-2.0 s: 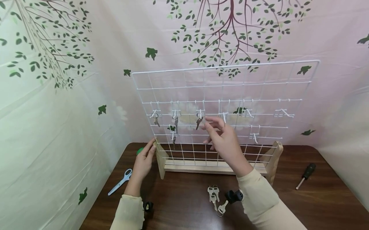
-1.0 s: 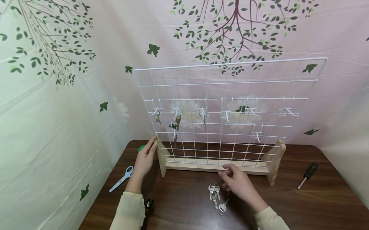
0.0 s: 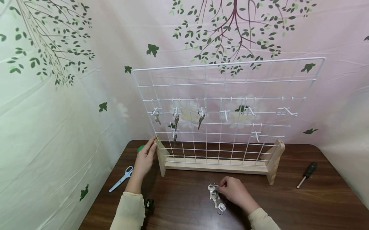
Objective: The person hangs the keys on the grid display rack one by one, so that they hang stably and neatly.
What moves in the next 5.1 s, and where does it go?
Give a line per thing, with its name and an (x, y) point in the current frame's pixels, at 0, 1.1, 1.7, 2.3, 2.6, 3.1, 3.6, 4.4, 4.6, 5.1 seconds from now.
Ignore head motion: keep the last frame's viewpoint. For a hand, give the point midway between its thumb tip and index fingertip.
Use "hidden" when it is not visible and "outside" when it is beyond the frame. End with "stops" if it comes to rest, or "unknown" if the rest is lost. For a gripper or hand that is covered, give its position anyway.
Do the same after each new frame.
silver key with ring: (217, 191) (217, 191) (217, 192) (218, 192) (219, 190) (214, 181) (217, 170) (223, 150) (222, 144) (221, 134)
right hand: (222, 191) (221, 191) (220, 193) (221, 191) (222, 189) (217, 178) (219, 166) (229, 144) (228, 138) (226, 129)

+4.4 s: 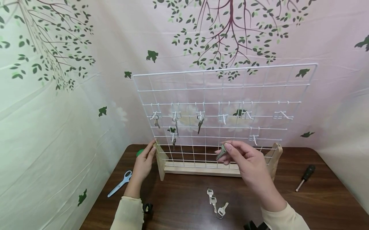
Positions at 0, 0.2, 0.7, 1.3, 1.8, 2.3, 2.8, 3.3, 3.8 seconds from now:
silver key with ring: (221, 153) (220, 147) (219, 137) (218, 136) (218, 137) (220, 134) (223, 128) stops
right hand: (227, 147) (227, 141) (224, 132) (222, 131) (224, 131) (224, 130) (230, 133) (230, 155) (218, 177)

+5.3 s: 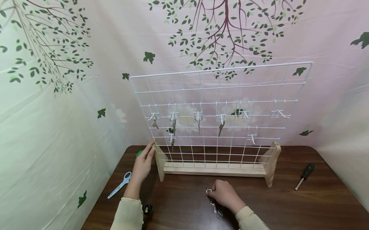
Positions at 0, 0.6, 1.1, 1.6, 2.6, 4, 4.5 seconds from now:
silver key with ring: (209, 194) (209, 194) (208, 194) (209, 195) (210, 193) (236, 146) (242, 136)
right hand: (214, 197) (214, 197) (214, 199) (213, 196) (214, 192) (241, 139) (246, 131)

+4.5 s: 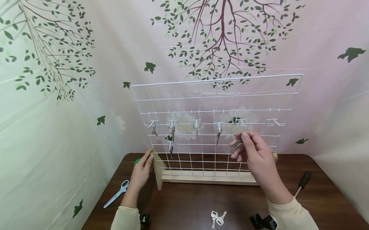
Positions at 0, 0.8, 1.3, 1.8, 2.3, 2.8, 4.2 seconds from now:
silver key with ring: (238, 141) (237, 137) (237, 136) (236, 134) (240, 131) stops
right hand: (243, 137) (241, 133) (240, 131) (239, 132) (242, 152) (233, 171) (224, 229)

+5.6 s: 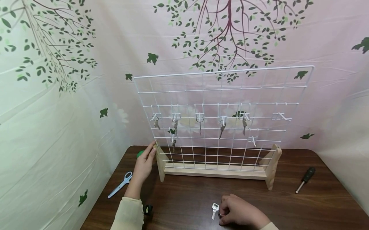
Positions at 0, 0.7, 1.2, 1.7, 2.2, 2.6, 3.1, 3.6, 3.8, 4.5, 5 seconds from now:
silver key with ring: (221, 216) (227, 186) (239, 173) (252, 161) (253, 158) (253, 158) (254, 154) (252, 146) stops
right hand: (226, 226) (227, 190) (238, 171) (251, 156) (252, 153) (252, 152) (252, 150) (246, 160) (238, 168) (223, 209) (220, 219)

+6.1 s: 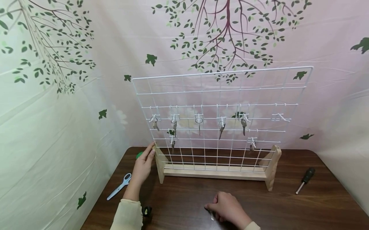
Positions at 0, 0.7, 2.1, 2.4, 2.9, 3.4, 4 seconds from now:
silver key with ring: (210, 212) (211, 213) (215, 199) (216, 199) (216, 196) (232, 187) (273, 154)
right hand: (213, 211) (214, 212) (214, 191) (213, 192) (214, 195) (230, 178) (276, 146)

